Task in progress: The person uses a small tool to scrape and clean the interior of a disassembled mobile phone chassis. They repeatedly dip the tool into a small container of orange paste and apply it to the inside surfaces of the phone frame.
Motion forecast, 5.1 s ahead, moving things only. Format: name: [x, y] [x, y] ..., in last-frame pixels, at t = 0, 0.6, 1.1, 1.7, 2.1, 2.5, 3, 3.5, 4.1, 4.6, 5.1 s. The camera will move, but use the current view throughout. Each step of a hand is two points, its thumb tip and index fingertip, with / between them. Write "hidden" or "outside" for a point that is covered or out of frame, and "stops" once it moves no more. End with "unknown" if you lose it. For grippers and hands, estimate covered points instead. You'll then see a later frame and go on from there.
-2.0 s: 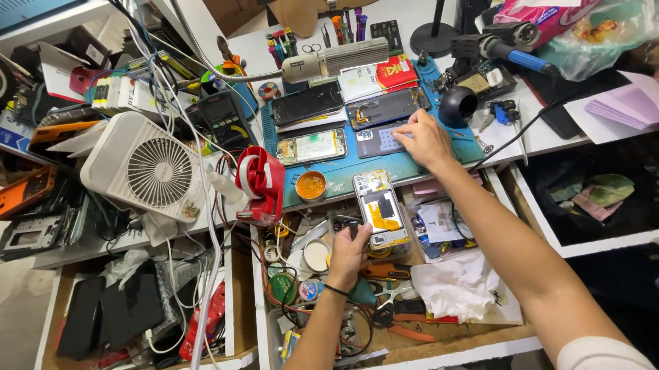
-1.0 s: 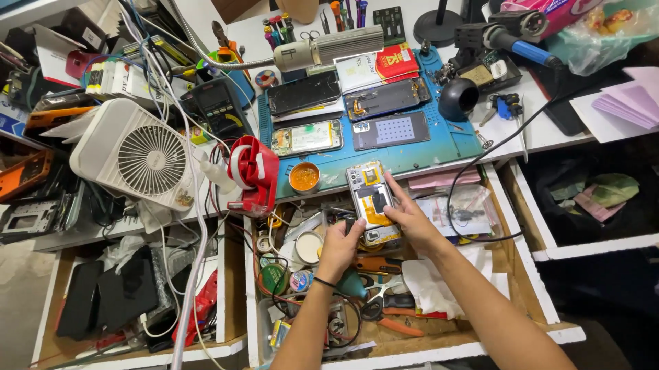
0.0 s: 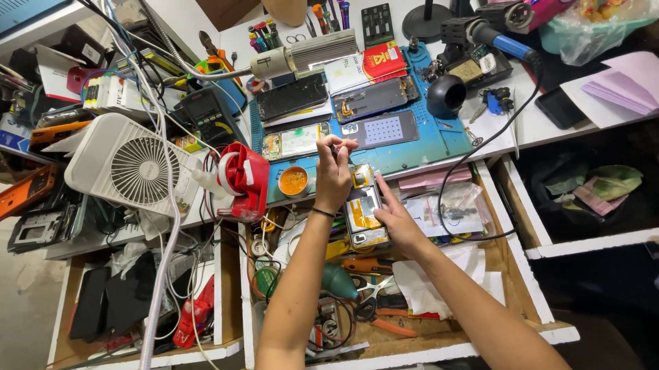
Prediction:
small dark precision screwdriver: [339, 157] [342, 157] [343, 157] [348, 150] [350, 157] [356, 155] [349, 154] [365, 170] stops
left hand: [343, 148]/[341, 144] [345, 149]/[344, 146] [351, 149]/[349, 150] [361, 145]/[348, 142] [359, 161]/[360, 141] [359, 156]/[365, 139] [354, 156]/[357, 138] [369, 176]/[375, 156] stops

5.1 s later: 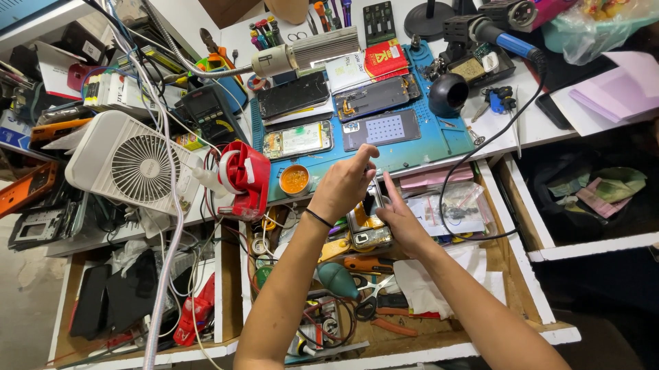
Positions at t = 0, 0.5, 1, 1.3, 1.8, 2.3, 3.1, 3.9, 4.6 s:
small dark precision screwdriver: [368, 170] [372, 158] [377, 178] [380, 183] [382, 184] [381, 184] [384, 185] [365, 131] [315, 157]
left hand: [371, 174]/[377, 157] [368, 167]/[377, 150] [372, 183]/[367, 181] [372, 179]/[371, 183] [371, 178]/[373, 182] [369, 181]/[370, 183] [373, 179]/[375, 179] [364, 135]/[358, 134] [320, 160]/[322, 140]
right hand: [379, 210]/[388, 170] [380, 215]/[391, 169] [380, 212]/[390, 168] [377, 213]/[391, 169] [377, 215]/[392, 168] [377, 214]/[393, 169] [378, 216]/[394, 170] [380, 214]/[394, 171] [375, 221]/[356, 193]

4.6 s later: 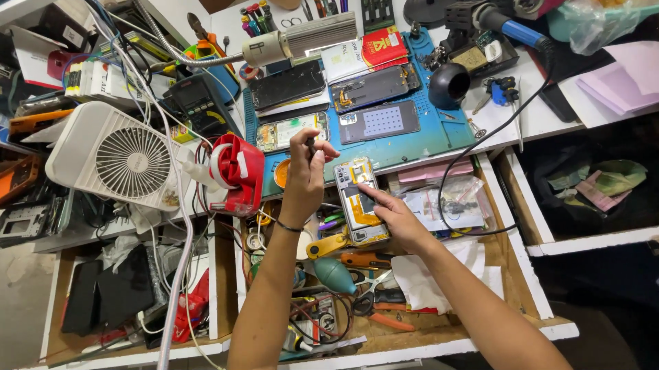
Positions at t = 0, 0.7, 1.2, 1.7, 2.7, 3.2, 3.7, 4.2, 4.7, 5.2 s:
small dark precision screwdriver: [311, 150] [314, 158] [317, 157] [320, 156] [327, 149] [323, 148] [348, 174] [321, 211] [325, 218] [323, 218]
left hand: [317, 153]/[318, 132] [319, 153]/[316, 151] [323, 154]/[320, 151] [327, 152]/[325, 151] [333, 155]/[330, 138] [330, 154]/[327, 138] [358, 180]/[353, 160] [337, 202]/[339, 213] [347, 206]/[342, 223] [345, 205]/[341, 221]
right hand: [372, 216]/[353, 187] [374, 216]/[351, 196] [374, 216]/[351, 196] [373, 218]/[350, 197] [372, 217]/[360, 177] [372, 219]/[359, 179] [375, 196]/[362, 213] [363, 198]/[366, 218] [383, 181]/[384, 198] [379, 118]/[379, 120]

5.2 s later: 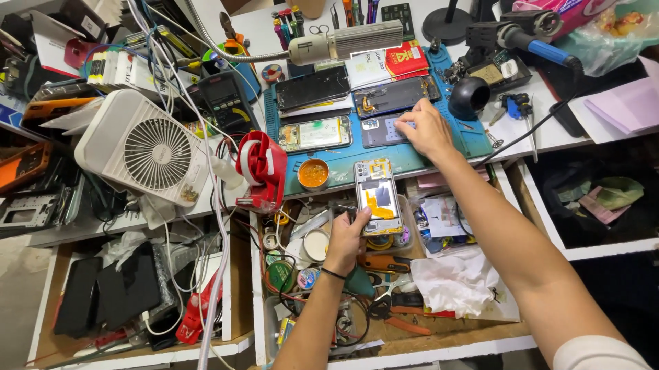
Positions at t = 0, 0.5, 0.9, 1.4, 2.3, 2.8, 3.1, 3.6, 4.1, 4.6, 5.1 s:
opened phone chassis with orange flex cables: [378, 196] [379, 197] [384, 196] [422, 192] [427, 195] [392, 197] [388, 194] [395, 186] [393, 189] [391, 194] [387, 199]
small dark precision screwdriver: [350, 215] [352, 215] [360, 218] [374, 230] [370, 228] [366, 220] [362, 219] [354, 217] [339, 214] [324, 211] [307, 220]
left hand: [372, 203]/[367, 218] [374, 203]/[369, 220] [382, 201]/[374, 225] [391, 223]/[391, 236] [390, 219]/[389, 233] [389, 210]/[382, 228] [384, 211]/[377, 225] [375, 215]/[377, 219] [356, 205]/[358, 205] [306, 207]/[294, 205] [295, 207]/[289, 195]
right hand: [399, 123]/[399, 126] [419, 112]/[418, 88] [397, 191]/[415, 160] [417, 188]/[407, 192] [419, 191]/[409, 194] [406, 196]/[404, 170] [398, 197]/[381, 203] [399, 194]/[379, 189] [402, 195]/[391, 187] [403, 197]/[389, 190] [396, 201]/[383, 193]

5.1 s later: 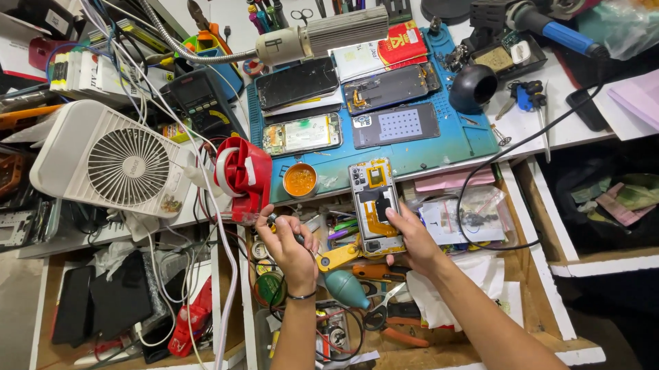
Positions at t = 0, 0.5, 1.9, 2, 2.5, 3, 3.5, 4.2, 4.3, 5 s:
small dark precision screwdriver: [291, 233] [299, 227] [351, 149] [350, 146] [351, 144] [349, 145] [355, 188] [358, 154] [365, 144] [366, 143]
left hand: [277, 220]/[271, 207] [285, 222]/[272, 220] [358, 140]/[353, 138] [357, 138]/[354, 136] [356, 138]/[356, 134] [354, 138]/[354, 134] [352, 174]/[345, 172] [363, 144]/[360, 143] [368, 136]/[367, 134] [371, 131]/[370, 129]
right hand: [387, 211]/[374, 200] [383, 215]/[379, 202] [379, 217]/[367, 205] [380, 217]/[368, 204] [379, 218]/[367, 202] [379, 218]/[368, 204] [389, 200]/[369, 211] [379, 205]/[379, 220] stops

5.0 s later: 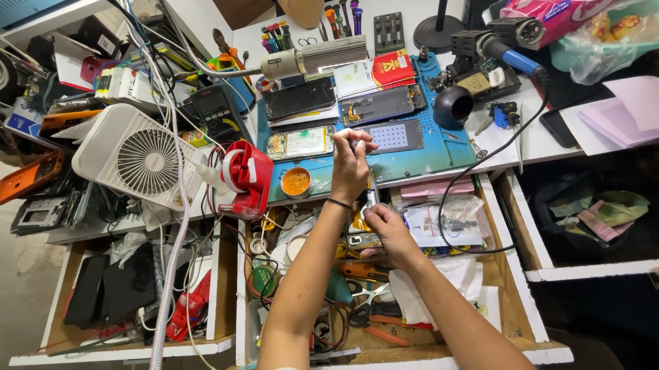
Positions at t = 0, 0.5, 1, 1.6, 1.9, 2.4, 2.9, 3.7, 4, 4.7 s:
left hand: [361, 140]/[360, 138] [363, 141]/[363, 138] [364, 141]/[364, 138] [366, 155]/[375, 140] [372, 152]/[363, 144] [379, 145]/[369, 135] [373, 156]/[381, 139] [391, 149]/[375, 134] [377, 150]/[376, 135] [371, 146]/[369, 132]

